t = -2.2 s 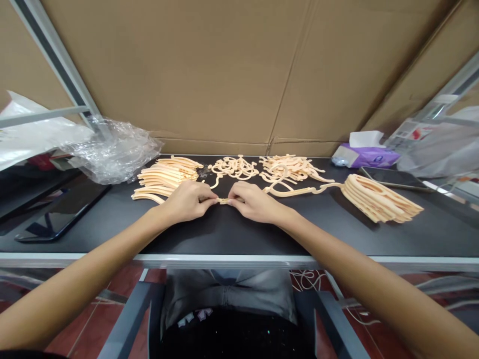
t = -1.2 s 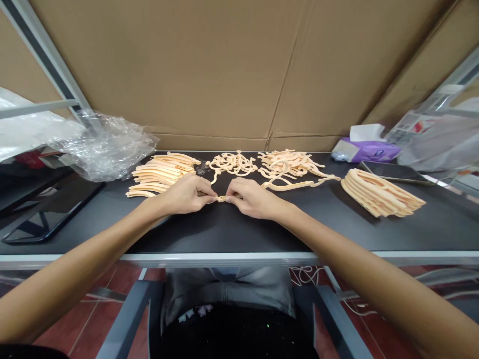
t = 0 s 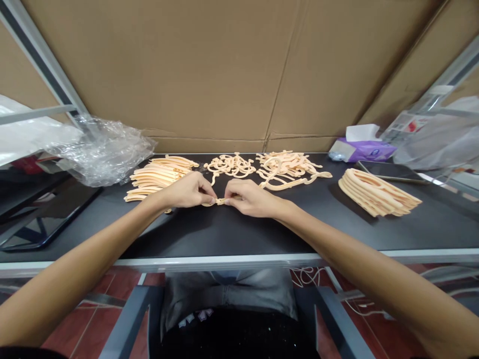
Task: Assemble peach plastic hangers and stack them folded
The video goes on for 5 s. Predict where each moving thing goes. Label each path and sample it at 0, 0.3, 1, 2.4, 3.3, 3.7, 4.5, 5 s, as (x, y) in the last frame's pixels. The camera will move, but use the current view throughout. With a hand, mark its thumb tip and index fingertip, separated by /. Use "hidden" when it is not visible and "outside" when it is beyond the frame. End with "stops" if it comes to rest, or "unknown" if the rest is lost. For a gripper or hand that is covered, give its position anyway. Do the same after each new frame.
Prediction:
left hand: (210, 201)/(213, 206) (213, 201)/(215, 204) (212, 200)/(215, 207) (216, 196)/(216, 199) (215, 197)/(215, 202) (215, 198)/(217, 201) (212, 181)/(205, 197) (212, 193)/(199, 206)
right hand: (226, 200)/(230, 205) (226, 200)/(229, 205) (226, 199)/(229, 204) (232, 189)/(224, 194) (302, 164)/(297, 171) (295, 199)/(287, 196) (292, 203)/(284, 205) (293, 202)/(286, 205)

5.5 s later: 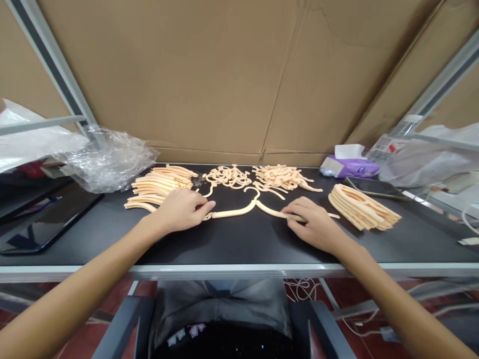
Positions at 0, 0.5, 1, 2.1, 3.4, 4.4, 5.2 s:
peach folding hanger: (255, 202) (253, 207) (251, 210) (238, 209) (234, 215) (237, 230) (231, 226)
left hand: (212, 203)/(197, 217) (222, 226)/(218, 217) (226, 237)/(230, 217) (211, 221)/(222, 222) (226, 220)/(230, 221) (211, 218)/(225, 225) (232, 238)/(234, 221)
right hand: (290, 216)/(282, 217) (291, 218)/(282, 218) (290, 219)/(280, 220) (284, 219)/(285, 224) (276, 231)/(274, 222) (281, 223)/(268, 221) (252, 228)/(241, 229)

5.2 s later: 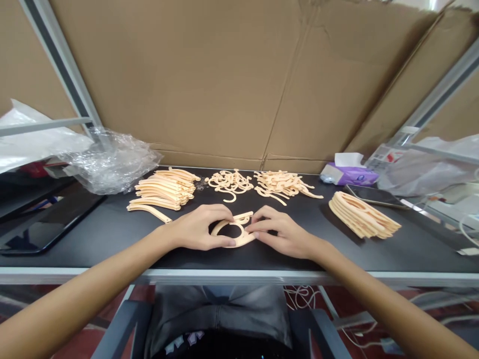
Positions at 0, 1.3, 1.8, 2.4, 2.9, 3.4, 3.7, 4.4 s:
peach folding hanger: (234, 230) (239, 222) (243, 219) (243, 219) (242, 220) (268, 222) (308, 222) hidden
left hand: (235, 242)/(236, 226) (224, 224)/(228, 216) (220, 237)/(222, 217) stops
right hand: (254, 233)/(244, 234) (255, 219)/(247, 221) (269, 231)/(262, 217) (268, 233)/(261, 218) (240, 232)/(240, 212) (267, 240)/(261, 222) (311, 236)/(300, 224) (289, 204)/(282, 198)

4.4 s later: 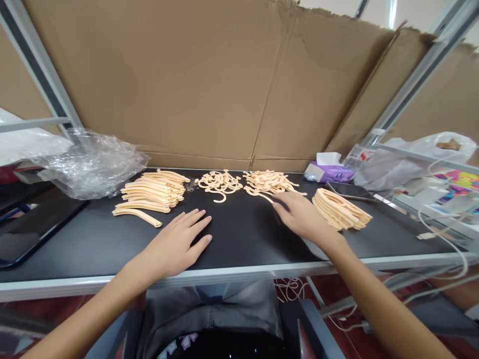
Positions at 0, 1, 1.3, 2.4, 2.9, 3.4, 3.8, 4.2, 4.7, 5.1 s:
peach hanger hook: (221, 197) (220, 208) (223, 210) (225, 209) (225, 209) (225, 209) (223, 213) (226, 206) (232, 204) (219, 191)
peach curved hanger arm: (138, 213) (138, 213) (138, 213) (176, 231) (214, 219) (232, 203) (238, 210) (249, 205) stops
left hand: (209, 237)/(211, 220) (208, 235)/(210, 222) (207, 236)/(209, 223) (178, 244)/(192, 242) (229, 223)/(226, 222) (220, 203)/(218, 204) (227, 214)/(224, 214) (229, 217)/(218, 216) (224, 215)/(222, 215) (225, 200)/(217, 200)
right hand: (276, 203)/(270, 197) (232, 213)/(226, 210) (236, 210)/(223, 214) (232, 211)/(221, 207) (234, 207)/(229, 207) (244, 197)/(246, 207) (228, 215)/(228, 212) (235, 205)/(235, 206) (236, 200)/(235, 197) (234, 203)/(232, 201)

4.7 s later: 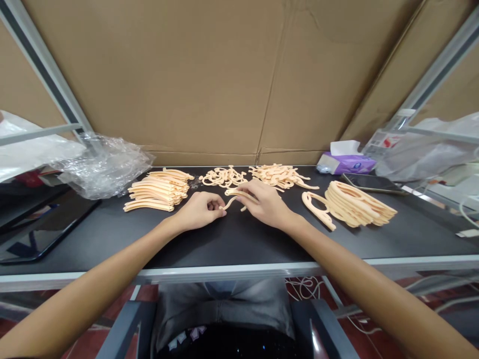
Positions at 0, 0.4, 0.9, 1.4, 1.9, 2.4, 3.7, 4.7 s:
peach hanger hook: (233, 200) (216, 188) (218, 189) (217, 190) (214, 202) (218, 208) (218, 211) (224, 212)
peach curved hanger arm: (250, 196) (249, 199) (250, 204) (251, 213) (253, 209) (254, 211) stops
left hand: (227, 211)/(225, 212) (226, 196)/(219, 197) (230, 197)/(225, 198) (227, 199)/(225, 197) (225, 206)/(225, 205) (225, 207)/(229, 209) (225, 207)/(230, 204) (224, 209)/(230, 208)
right hand: (238, 196)/(237, 194) (236, 199)/(235, 197) (234, 201)/(230, 203) (236, 203)/(233, 208) (236, 206)/(231, 208) (236, 207)/(237, 212) (237, 208)/(242, 212) (239, 207)/(241, 212)

